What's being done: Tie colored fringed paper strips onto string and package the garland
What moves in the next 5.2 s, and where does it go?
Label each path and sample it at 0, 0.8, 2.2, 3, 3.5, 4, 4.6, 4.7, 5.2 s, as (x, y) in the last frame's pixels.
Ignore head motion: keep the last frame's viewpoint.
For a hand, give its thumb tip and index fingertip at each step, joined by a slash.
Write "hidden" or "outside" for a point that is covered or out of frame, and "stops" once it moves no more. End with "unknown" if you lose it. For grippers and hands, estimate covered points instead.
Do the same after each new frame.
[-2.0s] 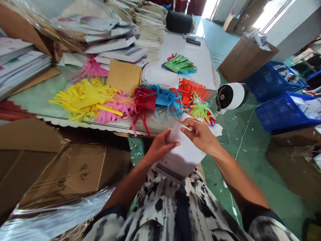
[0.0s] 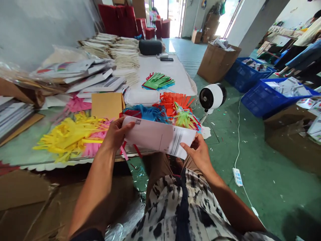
stack of white printed packaging sleeves: (159, 137) (159, 142) (168, 144) (174, 146) (185, 150) (180, 152) (181, 159) stops
left hand: (135, 123)/(133, 121) (133, 128)/(130, 124) (149, 132)/(144, 128) (164, 144)/(161, 134) (165, 143)/(168, 139) (159, 144)/(161, 146) (159, 148)/(160, 152) (159, 148)/(160, 152) (160, 151)/(164, 154)
right hand: (182, 143)/(188, 138) (177, 155)/(175, 149) (174, 140)/(170, 136) unknown

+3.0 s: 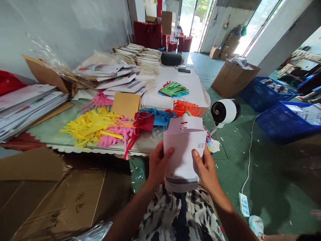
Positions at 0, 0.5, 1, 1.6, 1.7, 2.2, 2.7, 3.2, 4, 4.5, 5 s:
stack of white printed packaging sleeves: (183, 153) (193, 159) (188, 160) (188, 167) (187, 167) (187, 168) (185, 173) (182, 173) (179, 172) (176, 168) (178, 168)
left hand: (174, 149)/(171, 139) (175, 148)/(178, 145) (170, 148)/(170, 150) (169, 152)/(168, 156) (169, 152)/(168, 156) (169, 155)/(171, 159) (167, 152)/(168, 153) (165, 156)/(167, 157) (157, 156)/(158, 151) (158, 157)/(156, 148) (160, 157)/(156, 151)

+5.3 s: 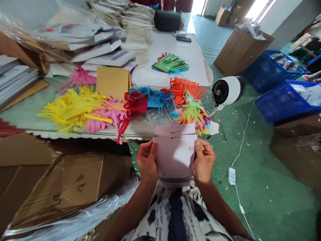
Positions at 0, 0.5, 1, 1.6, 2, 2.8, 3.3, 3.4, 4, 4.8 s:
stack of white printed packaging sleeves: (175, 154) (177, 157) (173, 162) (168, 168) (168, 169) (171, 172) (175, 172) (175, 173) (177, 172) (181, 172)
left hand: (154, 144)/(152, 143) (157, 144)/(150, 136) (157, 144)/(157, 141) (156, 150)/(160, 142) (159, 147)/(161, 139) (158, 147)/(160, 139) (163, 148)/(167, 142) (162, 147)/(167, 146) (167, 140)/(177, 146) (183, 161)/(181, 150)
right hand: (197, 142)/(196, 142) (197, 142)/(202, 137) (195, 144)/(196, 137) (184, 145)/(181, 137) (183, 145)/(178, 140) (182, 149)/(182, 144) (180, 149)/(180, 152) (181, 150)/(180, 153) (180, 155)/(175, 140) (189, 153)/(181, 147)

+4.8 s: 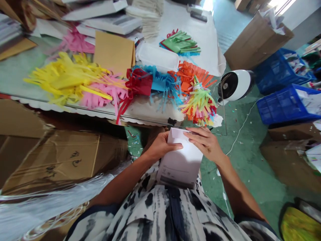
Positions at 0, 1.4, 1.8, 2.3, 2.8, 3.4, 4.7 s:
left hand: (184, 148)/(182, 138) (184, 155)/(183, 149) (185, 156)/(184, 150) (187, 156)/(186, 150) (188, 156)/(186, 151) (187, 154)/(186, 150) (185, 138)/(185, 143)
right hand: (191, 141)/(185, 134) (188, 143)/(184, 132) (188, 144)/(185, 135) (189, 146)/(185, 137) (193, 144)/(188, 136) (191, 145)/(187, 136) (200, 143)/(198, 141)

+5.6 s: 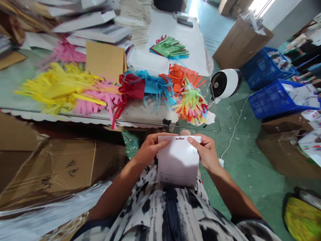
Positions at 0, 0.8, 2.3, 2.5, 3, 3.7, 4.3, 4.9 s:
stack of white printed packaging sleeves: (178, 161) (178, 168) (159, 149) (154, 129) (156, 115) stops
tan backing sheet: (105, 61) (105, 61) (105, 61) (105, 61) (98, 59) outside (163, 72) (162, 106)
left hand: (172, 140)/(176, 136) (167, 146)/(173, 138) (141, 111)/(153, 113) (130, 85)/(130, 73) (115, 59)/(106, 48) outside (100, 26)/outside (177, 83)/(180, 86)
right hand: (188, 139)/(189, 143) (196, 165)/(188, 156) (172, 117)/(168, 119) (160, 86)/(161, 90) (155, 79)/(152, 78) (146, 82)/(145, 77) (181, 54)/(177, 69) (188, 83)/(182, 77)

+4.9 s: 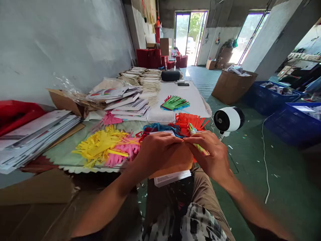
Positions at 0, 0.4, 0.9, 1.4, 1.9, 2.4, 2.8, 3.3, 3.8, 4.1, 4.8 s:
stack of white printed packaging sleeves: (172, 175) (172, 175) (172, 175) (167, 155) (167, 154) (168, 157) (169, 157) (165, 159) (168, 179) (154, 133) (163, 145)
tan backing sheet: (173, 159) (166, 171) (125, 134) (122, 133) stops
left hand: (182, 143)/(184, 143) (179, 147)/(183, 150) (130, 115)/(132, 115) (158, 133)/(154, 135) (158, 131)/(157, 133) (161, 133)/(160, 132) (161, 134)/(161, 133) (159, 136)/(160, 133) (152, 151)/(155, 143) (148, 143)/(145, 142) (152, 142)/(152, 143)
right hand: (189, 142)/(184, 141) (188, 148)/(182, 149) (177, 138)/(176, 139) (167, 135)/(168, 135) (167, 137)/(167, 138) (166, 138)/(167, 138) (167, 138)/(167, 138) (165, 139)/(168, 131) unknown

